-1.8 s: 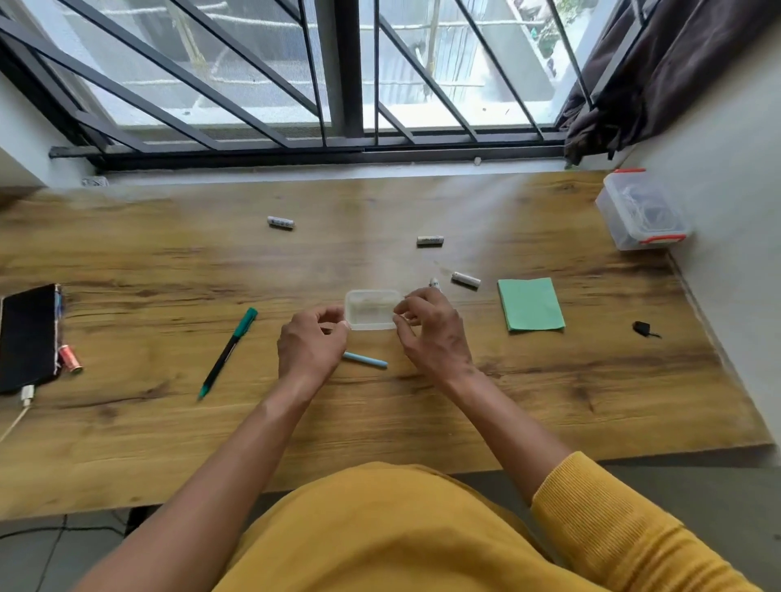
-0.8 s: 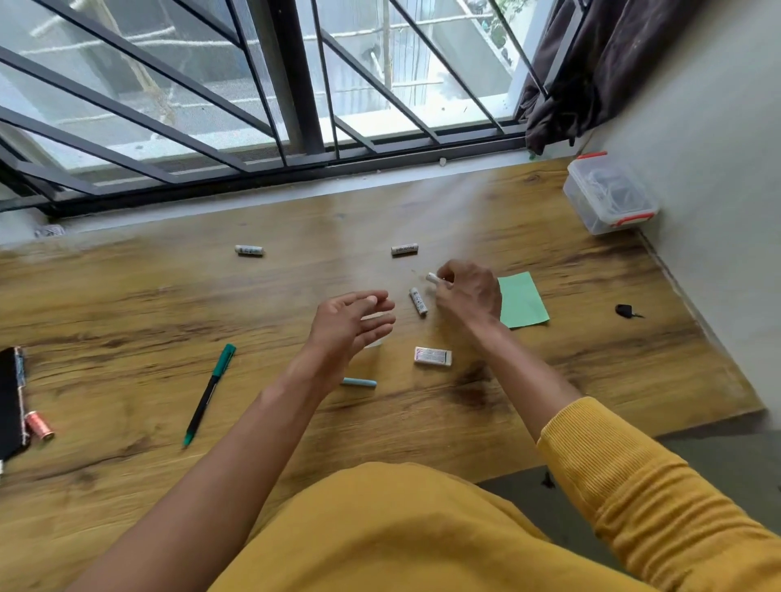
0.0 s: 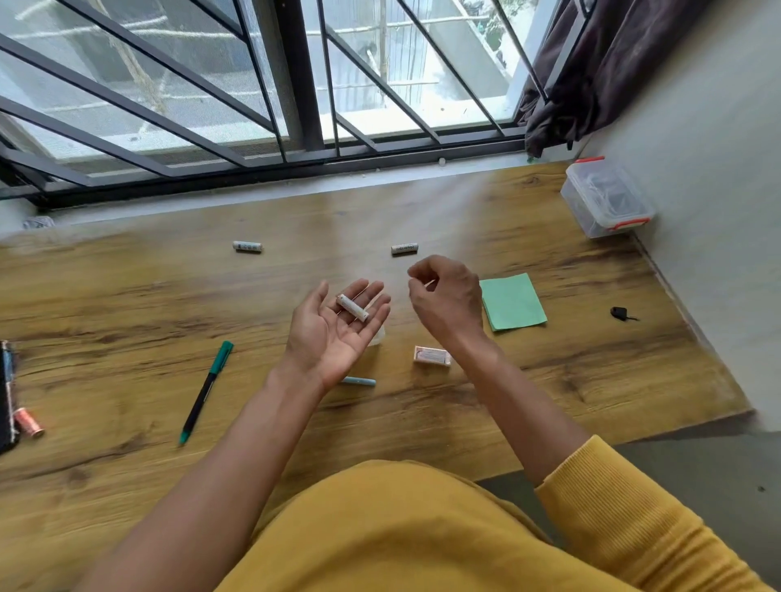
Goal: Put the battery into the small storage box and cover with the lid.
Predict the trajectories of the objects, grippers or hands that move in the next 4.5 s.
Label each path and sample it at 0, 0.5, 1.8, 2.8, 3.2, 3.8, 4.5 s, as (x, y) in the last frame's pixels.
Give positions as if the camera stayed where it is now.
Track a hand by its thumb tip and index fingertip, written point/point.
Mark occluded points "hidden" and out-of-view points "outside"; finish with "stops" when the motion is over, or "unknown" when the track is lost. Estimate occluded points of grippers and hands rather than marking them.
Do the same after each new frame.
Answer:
white AA battery: (353, 308) (350, 313) (332, 311) (275, 333) (184, 361) (143, 363) (94, 399)
white AA battery: (417, 297) (418, 297) (340, 303) (281, 324) (191, 350) (151, 353) (94, 389)
white AA battery: (404, 249) (404, 249) (399, 248) (291, 313) (203, 338) (164, 343) (104, 377)
white AA battery: (248, 247) (248, 247) (248, 247) (248, 247) (242, 248) (231, 260) (139, 362)
left hand: (332, 285)/(368, 288) (334, 290)/(366, 295) (321, 284)/(355, 283) (253, 307)/(299, 298) (162, 334)/(214, 320) (117, 341)/(172, 325) (69, 370)/(117, 354)
right hand: (415, 278)/(410, 274) (419, 304)/(423, 292) (408, 251)/(400, 243) (293, 285)/(293, 284) (237, 256)/(238, 247) (214, 263)/(223, 262) (82, 367)/(86, 364)

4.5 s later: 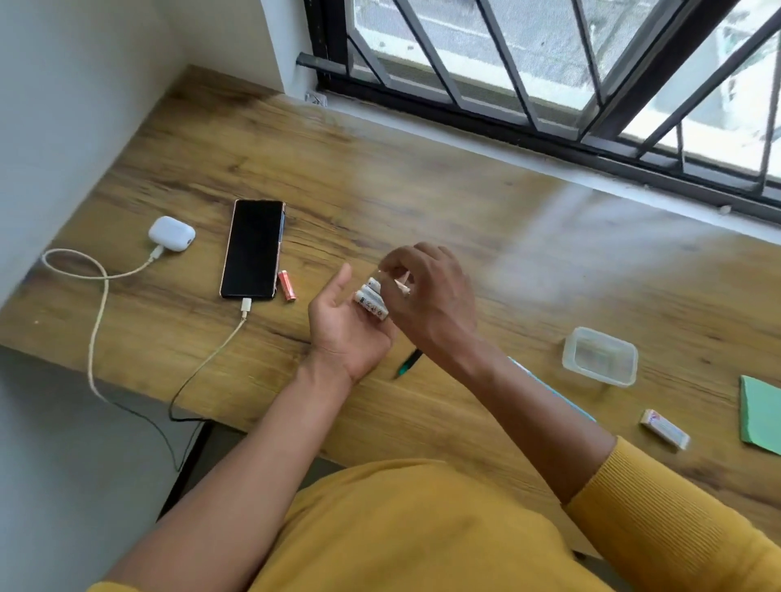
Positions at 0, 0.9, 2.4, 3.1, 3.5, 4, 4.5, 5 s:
white AA battery: (370, 305) (276, 370) (512, 380) (560, 358) (582, 340) (580, 337) (603, 345) (593, 349)
white AA battery: (373, 297) (282, 360) (519, 370) (567, 357) (586, 340) (584, 339) (610, 349) (605, 353)
white AA battery: (377, 287) (287, 351) (539, 357) (594, 355) (609, 351) (604, 348) (627, 362) (620, 362)
white AA battery: (399, 286) (297, 341) (543, 347) (597, 348) (610, 353) (608, 350) (613, 355) (618, 361)
red AA battery: (287, 286) (294, 276) (530, 363) (578, 355) (594, 344) (592, 344) (616, 355) (609, 359)
left hand: (357, 267)/(396, 273) (246, 335)/(301, 326) (512, 332)/(562, 360) (612, 363)/(605, 352) (625, 353)/(626, 351) (615, 349)/(601, 347) (632, 338)/(616, 355) (620, 326)/(597, 341)
right hand: (383, 275)/(383, 273) (301, 287)/(310, 283) (538, 375)/(555, 368) (621, 385)/(621, 330) (613, 378)/(624, 320) (615, 378)/(623, 330) (618, 380)/(625, 334) (617, 379)/(635, 342)

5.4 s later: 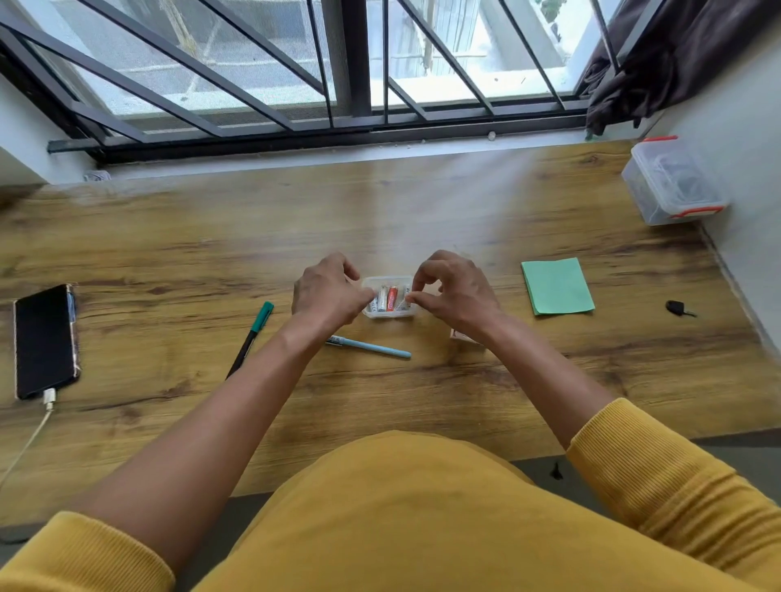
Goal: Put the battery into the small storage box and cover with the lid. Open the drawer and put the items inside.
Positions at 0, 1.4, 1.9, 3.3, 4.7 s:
small clear plastic box: (389, 297) (408, 303) (471, 348) (478, 396) (478, 396)
white AA battery: (372, 300) (389, 306) (452, 354) (467, 406) (467, 406)
white AA battery: (382, 299) (399, 306) (461, 352) (475, 402) (475, 402)
white AA battery: (400, 298) (418, 304) (480, 349) (498, 401) (498, 401)
white AA battery: (408, 298) (426, 303) (489, 347) (507, 398) (507, 398)
red AA battery: (392, 298) (408, 305) (470, 350) (484, 400) (484, 400)
left hand: (374, 289)/(357, 277) (401, 332)/(390, 279) (464, 377)/(452, 326) (453, 464)/(452, 430) (439, 462)/(474, 436)
right hand: (406, 299)/(414, 293) (430, 323)/(426, 275) (496, 369)/(487, 316) (527, 434)/(527, 392) (596, 437)/(545, 429)

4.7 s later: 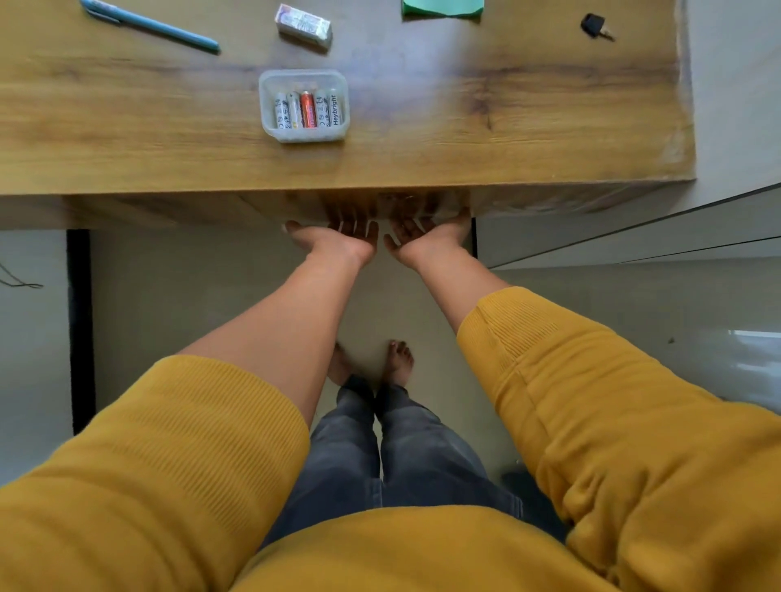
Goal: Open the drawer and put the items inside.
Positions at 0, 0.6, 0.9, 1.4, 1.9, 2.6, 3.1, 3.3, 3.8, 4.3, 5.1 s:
wooden drawer: (378, 205) (379, 200) (374, 199) (371, 207) (373, 229) (382, 270) (384, 318) (383, 321) (383, 321) (379, 306) (383, 341)
left hand: (283, 215)/(333, 196) (289, 217)/(344, 204) (290, 218)/(345, 205) (289, 226)/(349, 216) (294, 270)/(350, 262) (293, 328)/(353, 320) (301, 379)/(358, 366) (347, 399)/(381, 402) (374, 405)/(371, 389) (373, 387)/(349, 356) (385, 452)/(344, 436)
right hand: (465, 205)/(420, 201) (470, 203)/(414, 204) (469, 202)/(413, 206) (469, 212)/(412, 218) (473, 259)/(418, 262) (471, 320)/(419, 314) (470, 371)/(419, 365) (465, 389)/(422, 386) (418, 403)/(420, 412) (402, 399)/(417, 375) (388, 465)/(409, 432)

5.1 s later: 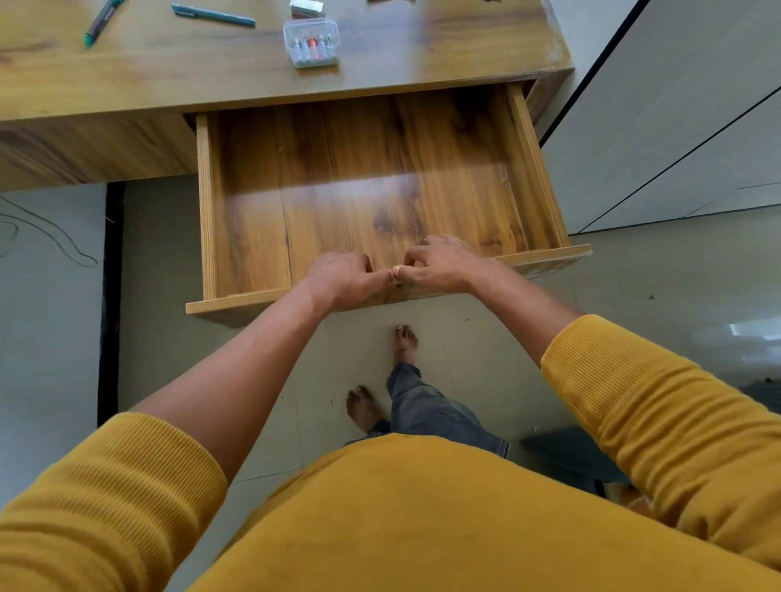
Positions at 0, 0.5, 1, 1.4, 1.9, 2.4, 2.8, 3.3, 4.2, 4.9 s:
small clear plastic box: (312, 43) (312, 43) (312, 43) (312, 43) (312, 43) (314, 42) (315, 36) (342, 91) (366, 180) (369, 181)
white AA battery: hidden hidden hidden hidden hidden (299, 48) (300, 44) (326, 100) (352, 186) (353, 187)
white AA battery: hidden hidden hidden hidden hidden (306, 46) (307, 42) (334, 98) (359, 185) (361, 185)
white AA battery: hidden hidden hidden hidden hidden (323, 45) (325, 41) (351, 95) (374, 182) (375, 183)
white AA battery: hidden hidden hidden hidden hidden (331, 45) (332, 40) (358, 94) (381, 181) (382, 181)
red AA battery: (314, 46) (314, 46) (314, 46) (314, 46) (314, 46) (315, 46) (315, 41) (342, 97) (366, 183) (368, 185)
wooden drawer: (381, 198) (381, 219) (380, 222) (384, 232) stops
left hand: (392, 269)/(359, 280) (398, 320)/(370, 307) (397, 320)/(373, 312) (376, 290)/(375, 298) (320, 101)/(318, 89) (287, 34)/(279, 33) (286, 24)/(296, 14) (314, 89)/(310, 80) (348, 191)/(341, 173) (344, 64)/(340, 60)
right hand: (395, 269)/(410, 266) (402, 316)/(414, 311) (402, 315)/(411, 308) (399, 296)/(406, 291) (350, 89)/(350, 87) (342, 27)/(347, 14) (341, 31)/(341, 21) (375, 67)/(370, 68) (388, 163)/(390, 159) (393, 41)/(392, 37)

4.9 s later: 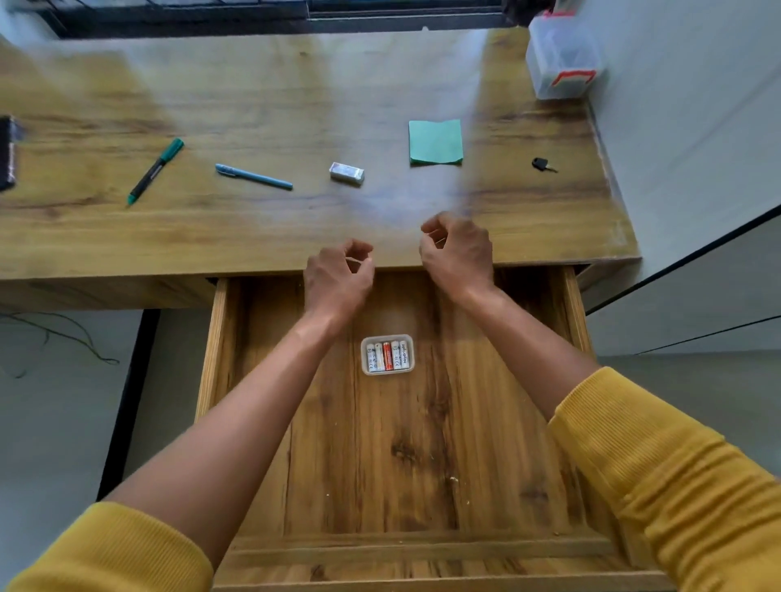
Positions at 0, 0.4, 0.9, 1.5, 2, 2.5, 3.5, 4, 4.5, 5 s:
white eraser in sleeve: (347, 173) (347, 173) (361, 177) (396, 222) (379, 371) (385, 420) (380, 413) stops
small black key: (543, 165) (543, 165) (513, 176) (471, 191) (410, 358) (407, 408) stops
green sticky note pad: (436, 142) (436, 142) (436, 142) (436, 142) (436, 142) (436, 142) (436, 142) (436, 142) (433, 140) (411, 156)
left hand: (371, 254)/(368, 244) (369, 173)/(354, 158) (368, 170)/(357, 160) (413, 232)/(408, 207) (395, 386)/(396, 340) (392, 435)/(399, 382) (357, 316)/(366, 308) (336, 215)/(339, 203) (398, 190)/(399, 175) (372, 184)/(379, 193)
right hand: (428, 233)/(427, 225) (501, 163)/(497, 149) (536, 165)/(526, 159) (479, 190)/(469, 177) (413, 358)/(410, 346) (407, 406)/(406, 395) (393, 296)/(392, 290) (439, 173)/(442, 165) (456, 154)/(468, 146) (444, 157)/(446, 149)

